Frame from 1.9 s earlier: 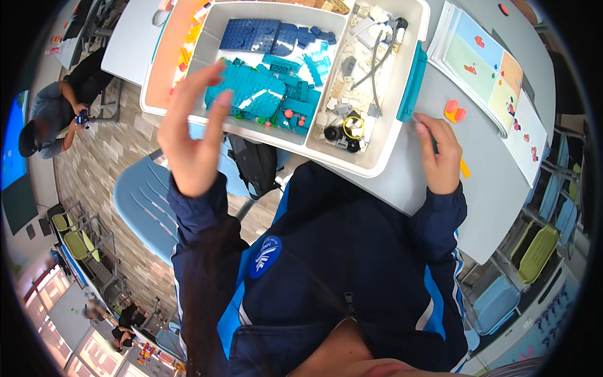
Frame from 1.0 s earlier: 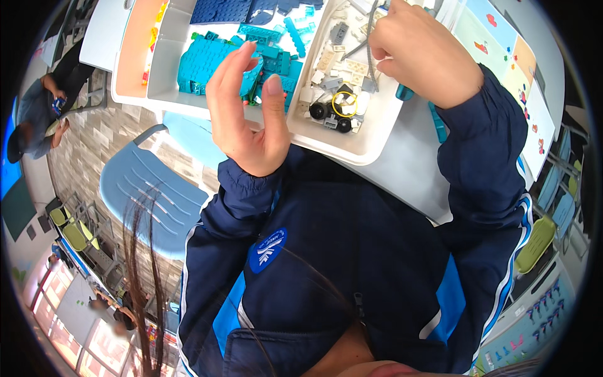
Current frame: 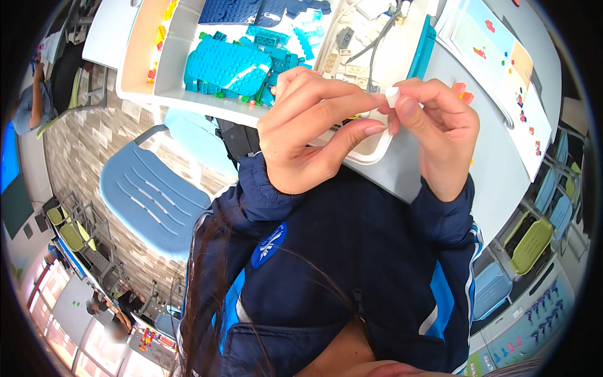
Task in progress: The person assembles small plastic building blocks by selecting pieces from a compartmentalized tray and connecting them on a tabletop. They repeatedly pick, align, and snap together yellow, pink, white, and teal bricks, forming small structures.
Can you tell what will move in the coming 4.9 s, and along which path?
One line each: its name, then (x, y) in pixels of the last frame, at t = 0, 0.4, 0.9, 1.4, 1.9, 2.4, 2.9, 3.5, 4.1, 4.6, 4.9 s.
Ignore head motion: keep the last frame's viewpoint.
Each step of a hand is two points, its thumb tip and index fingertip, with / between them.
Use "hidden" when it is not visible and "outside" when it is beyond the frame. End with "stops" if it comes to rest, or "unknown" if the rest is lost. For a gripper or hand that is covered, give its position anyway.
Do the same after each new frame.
small white curved brick: (392, 95) (377, 107) (350, 100) (355, 102) (356, 101) (355, 97) (337, 84) (334, 78) (326, 78) (326, 72) (327, 72)
left hand: (367, 124)/(368, 102) (365, 121)/(370, 97) (342, 115)/(345, 92) (342, 116)/(347, 97) (345, 116)/(351, 91) (345, 112)/(348, 88) (331, 100)/(333, 75) (327, 94)/(328, 70) (323, 93)/(323, 72) (324, 88)/(321, 67) (323, 87)/(319, 64)
right hand: (399, 105)/(391, 93) (394, 110)/(375, 107) (454, 53)/(452, 48) outside outside outside outside (426, 0)/outside outside (422, 4)/outside (435, 2)/outside

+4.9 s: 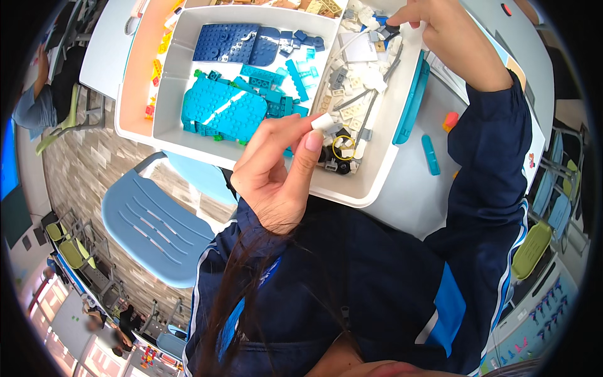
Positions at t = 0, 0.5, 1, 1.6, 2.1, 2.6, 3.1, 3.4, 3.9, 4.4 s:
small white curved brick: (323, 122) (324, 119) (323, 119) (322, 123) (319, 122) (311, 118) (304, 115) (308, 121) (296, 119) (296, 117)
small white curved brick: hidden hidden hidden hidden hidden hidden hidden (322, 94) (286, 104) (285, 100)
left hand: (320, 137)/(316, 114) (321, 137)/(315, 115) (320, 134)/(314, 113) (317, 140)/(312, 116) (310, 141)/(310, 119) (277, 132)/(284, 148) (275, 100)/(304, 74) (264, 92)/(323, 75) (262, 95)/(303, 68) (269, 96)/(301, 69)
right hand: (431, 34)/(398, 24) (420, 46)/(385, 36) (393, 60)/(363, 56) (406, 73)/(372, 70) (377, 69)/(356, 64) (361, 87)/(353, 81) (359, 88)/(348, 81) (359, 90)/(346, 80) (380, 123)/(348, 122) (382, 122)/(349, 121)

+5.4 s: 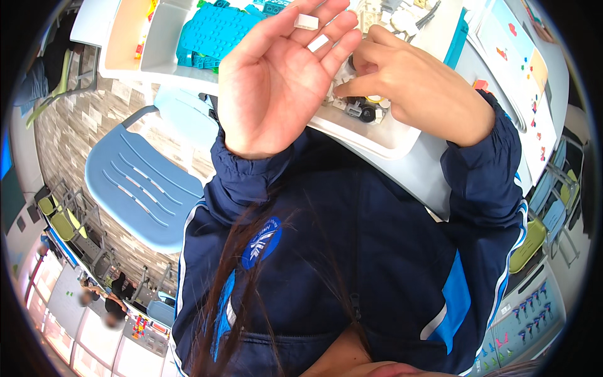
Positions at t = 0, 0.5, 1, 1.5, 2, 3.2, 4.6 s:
small white curved brick: (318, 43) (317, 43) (341, 55) (333, 52) (326, 48) (331, 57) (318, 45)
small white curved brick: (307, 22) (306, 23) (334, 32) (325, 29) (317, 26) (327, 33) (305, 24)
small white curved brick: hidden hidden (380, 57) (343, 29) (335, 26) (345, 33) (324, 19)
left hand: (287, 10)/outside (282, 13)/outside (308, 11)/(366, 9) (300, 6)/(361, 8) (285, 8)/(348, 3) (296, 8)/(358, 11) (280, 12)/outside
right hand: (382, 96)/(350, 90) (345, 93)/(343, 93) (403, 72)/(392, 49) (409, 108)/(392, 101) (429, 75)/(393, 66) (406, 116)/(400, 113) (421, 83)/(362, 60)

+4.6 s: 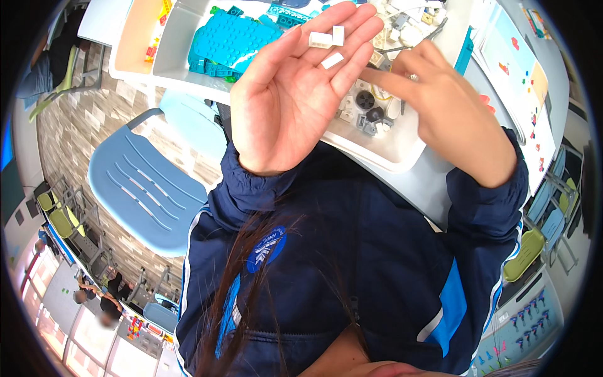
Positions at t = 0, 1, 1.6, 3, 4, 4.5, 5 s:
cream rectangular studded plate: hidden hidden hidden (376, 65) (378, 139) stops
white round swirl piece: hidden hidden hidden hidden (415, 36) (415, 35) (379, 94)
right hand: (426, 99)/(372, 75) (452, 116)/(418, 108) (469, 88)/(422, 63) (400, 58)/(389, 41) (454, 69)/(442, 45) (434, 55)/(419, 30) (410, 122)/(396, 99)

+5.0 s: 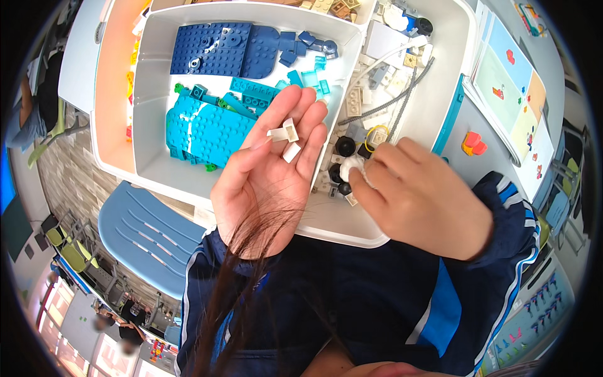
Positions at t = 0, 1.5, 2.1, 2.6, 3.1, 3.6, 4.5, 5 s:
small white curved brick: hidden hidden (292, 151) (273, 153) (284, 151) stops
small white curved brick: hidden hidden (279, 131) (259, 135) (271, 133) stops
small white curved brick: hidden hidden (291, 127) (272, 131) (283, 128) (283, 129) (281, 131) (278, 131)
right hand: (384, 191)/(370, 170) (429, 113)/(399, 99) (422, 155)/(406, 145) (416, 112)/(407, 104) (409, 138)/(372, 122) (406, 132)/(368, 117) (389, 171)/(355, 165) (413, 164)/(383, 160)

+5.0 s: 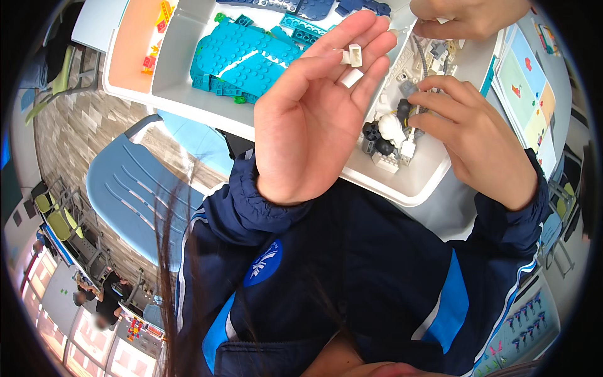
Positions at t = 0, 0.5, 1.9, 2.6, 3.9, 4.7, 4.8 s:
small white curved brick: (351, 77) (363, 88) (353, 198) hidden hidden hidden hidden
small white curved brick: (355, 55) (369, 67) (365, 185) (366, 175) (365, 68) (374, 69) (375, 69)
left hand: (337, 47)/(368, 16) (354, 70)/(387, 35) (352, 162)/(391, 174) (359, 158)/(374, 158) (338, 57)/(366, 39) (343, 59)/(373, 40) (346, 60)/(376, 40)
right hand: (451, 131)/(426, 121) (437, 139)/(411, 123) (417, 189)/(412, 164) (415, 188)/(427, 141) (425, 107)/(446, 60) (378, 118)/(410, 50) (377, 121)/(407, 52)

